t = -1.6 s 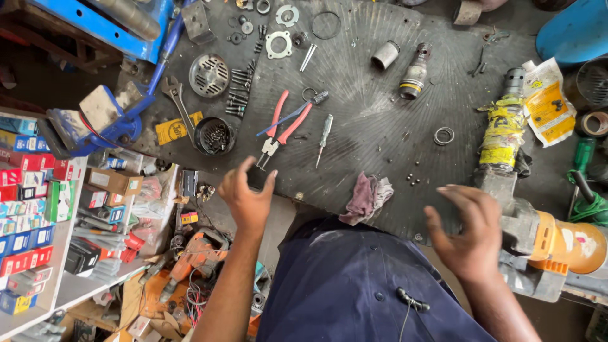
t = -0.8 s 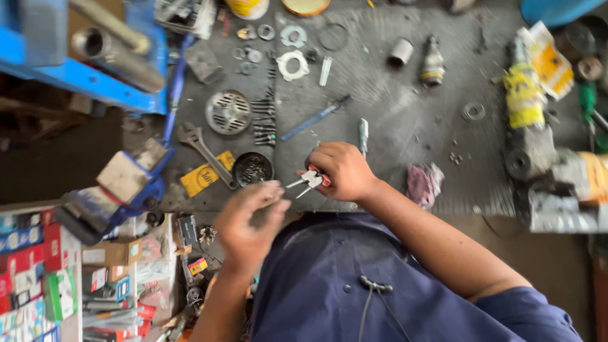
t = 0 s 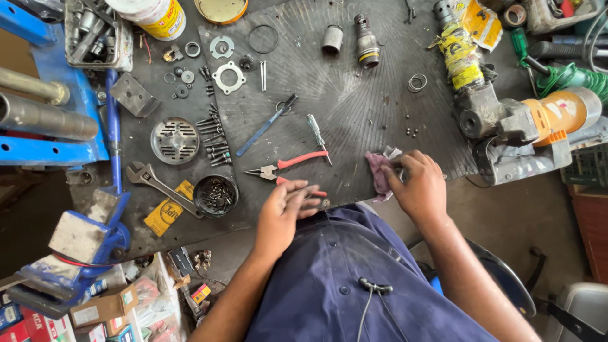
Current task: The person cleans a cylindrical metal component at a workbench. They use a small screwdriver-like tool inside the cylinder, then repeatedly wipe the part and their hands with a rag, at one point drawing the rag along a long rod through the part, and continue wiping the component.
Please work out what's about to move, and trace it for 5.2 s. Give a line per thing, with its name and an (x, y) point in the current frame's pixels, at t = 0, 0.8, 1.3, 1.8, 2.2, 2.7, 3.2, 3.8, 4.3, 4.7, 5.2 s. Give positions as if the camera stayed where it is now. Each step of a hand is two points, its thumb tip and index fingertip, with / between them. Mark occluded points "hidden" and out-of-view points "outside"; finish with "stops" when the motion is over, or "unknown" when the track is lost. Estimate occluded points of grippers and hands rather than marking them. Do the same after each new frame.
purple rag: (383, 173) (399, 158) (416, 163) (428, 162) (423, 165) (407, 165) (408, 165) (407, 161) (399, 163) (402, 145) (402, 145)
metal cylinder sleeve: (333, 39) (333, 39) (333, 39) (333, 39) (333, 39) (333, 39) (333, 39) (333, 39) (333, 39) (333, 42) (369, 113)
left hand: (299, 192)/(307, 188) (420, 163)/(413, 163) (421, 162)/(414, 163) (438, 177)/(443, 165) (428, 181)/(438, 169) (426, 182)/(420, 176) (419, 181)/(418, 176) (413, 166)/(410, 163) (386, 101)/(386, 95) (370, 26)/(349, 5) (384, 105)/(391, 69)
right hand: (384, 168)/(396, 160) (420, 154)/(421, 154) (431, 162)/(430, 170) (452, 143)/(429, 154) (442, 159)/(428, 162) (424, 175)/(425, 179) (418, 185)/(419, 184) (419, 162)/(411, 167) (415, 163)/(411, 154) (424, 130)/(423, 115) (405, 100)/(406, 88)

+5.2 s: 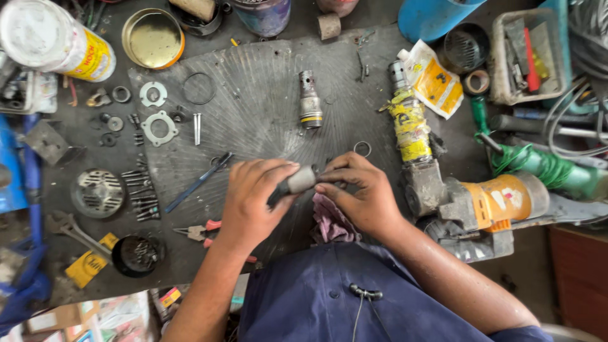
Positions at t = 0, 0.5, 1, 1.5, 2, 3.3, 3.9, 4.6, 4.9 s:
purple rag: (332, 219) (332, 219) (332, 219) (338, 240) (306, 296) outside outside outside outside
metal cylinder sleeve: (300, 180) (240, 179) (278, 212) (394, 228) (364, 276) outside outside outside outside
left hand: (294, 195)/(293, 168) (251, 190)/(231, 164) (278, 233)/(285, 196) (332, 226)/(341, 213) (294, 303)/(292, 298) outside outside outside outside
right hand: (318, 191)/(320, 178) (281, 125)/(286, 123) (295, 219)/(284, 182) (381, 256)/(389, 220) (358, 293)/(365, 272) outside outside outside outside

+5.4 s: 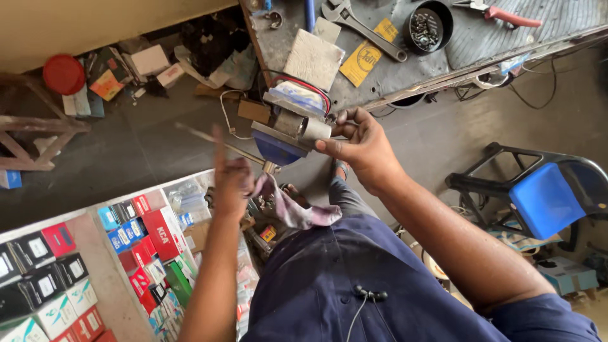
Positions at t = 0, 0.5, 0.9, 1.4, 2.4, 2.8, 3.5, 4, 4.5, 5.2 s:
purple rag: (293, 206) (324, 217) (229, 168) (225, 171) (297, 113) (290, 120) (271, 131) (271, 143) (248, 113) (248, 94)
steel vise handle: (222, 145) (310, 186) (222, 149) (224, 156) hidden hidden hidden hidden (269, 168) (269, 168)
left hand: (258, 168)/(221, 114) (336, 178)/(347, 165) (207, 134)/(173, 105) (206, 143)/(191, 150) (294, 123)/(289, 94) (296, 130)/(297, 102) (277, 143)/(252, 96) (264, 158)/(242, 91) (206, 87)/(225, 90) (223, 57)/(227, 57)
right hand: (322, 142)/(337, 120) (309, 138)/(327, 119) (310, 137)/(327, 120) (311, 139)/(328, 117) (327, 148)/(328, 138) (322, 137)/(317, 130) (337, 140)/(336, 133) (341, 135)/(344, 121) (348, 146)/(351, 136) (384, 128)/(385, 133)

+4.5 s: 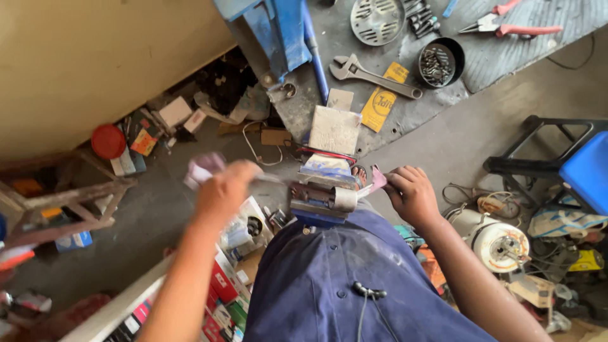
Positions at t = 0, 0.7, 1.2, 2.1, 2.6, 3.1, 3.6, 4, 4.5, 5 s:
purple rag: (280, 182) (278, 168) (285, 186) (292, 208) (266, 168) (281, 172) (369, 192) (308, 199) (297, 198) (225, 150)
left hand: (241, 170)/(257, 167) (251, 145)/(255, 144) (256, 173)/(259, 170) (202, 217)/(222, 219) (152, 130)/(176, 144) (170, 111)/(187, 126) (256, 164)/(257, 162) (264, 178)/(261, 164) (231, 165)/(229, 166) (104, 52)/(107, 64)
right hand: (379, 190)/(380, 181) (411, 167)/(413, 172) (371, 201)/(373, 201) (453, 287)/(450, 286) (470, 214)/(441, 215) (448, 155)/(427, 160) (426, 157)/(410, 164) (398, 180)/(387, 194) (396, 202)/(377, 214) (407, 184)/(398, 188)

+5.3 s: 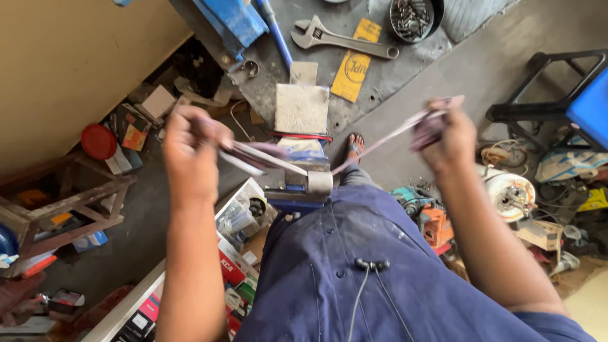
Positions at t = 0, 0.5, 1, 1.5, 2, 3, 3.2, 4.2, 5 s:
purple rag: (275, 161) (277, 200) (262, 192) (251, 161) (278, 182) (344, 158) (345, 157) (361, 214) (205, 171)
left hand: (211, 129)/(202, 131) (216, 199)/(211, 200) (203, 174)/(203, 181) (150, 115)/(149, 118) (224, 160)/(214, 155) (323, 217)/(305, 184) (321, 213)/(307, 186) (303, 198)/(308, 186) (140, 180)/(134, 172)
right hand: (451, 95)/(442, 96) (550, 242)/(501, 233) (377, 161)/(381, 185) (372, 189)/(372, 186) (370, 188)/(371, 191) (346, 183)/(339, 176) (347, 188)/(337, 178) (359, 191)/(342, 184) (336, 207)/(334, 182)

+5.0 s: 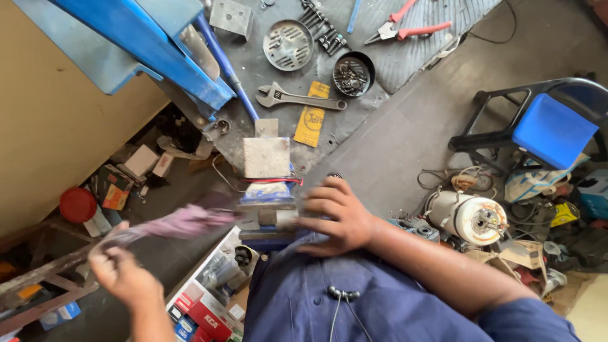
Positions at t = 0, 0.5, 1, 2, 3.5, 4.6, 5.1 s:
purple rag: (181, 223) (323, 225) (409, 273) hidden outside outside outside
metal cylinder sleeve: (287, 219) (284, 212) (366, 144) (512, 22) outside outside outside
left hand: (117, 238)/(111, 231) (263, 216)/(252, 189) (321, 269)/(344, 271) (377, 227)/(363, 229) outside outside outside
right hand: (300, 243)/(294, 221) (314, 214)/(285, 224) (311, 217)/(291, 226) (524, 26)/(508, 21) outside outside outside

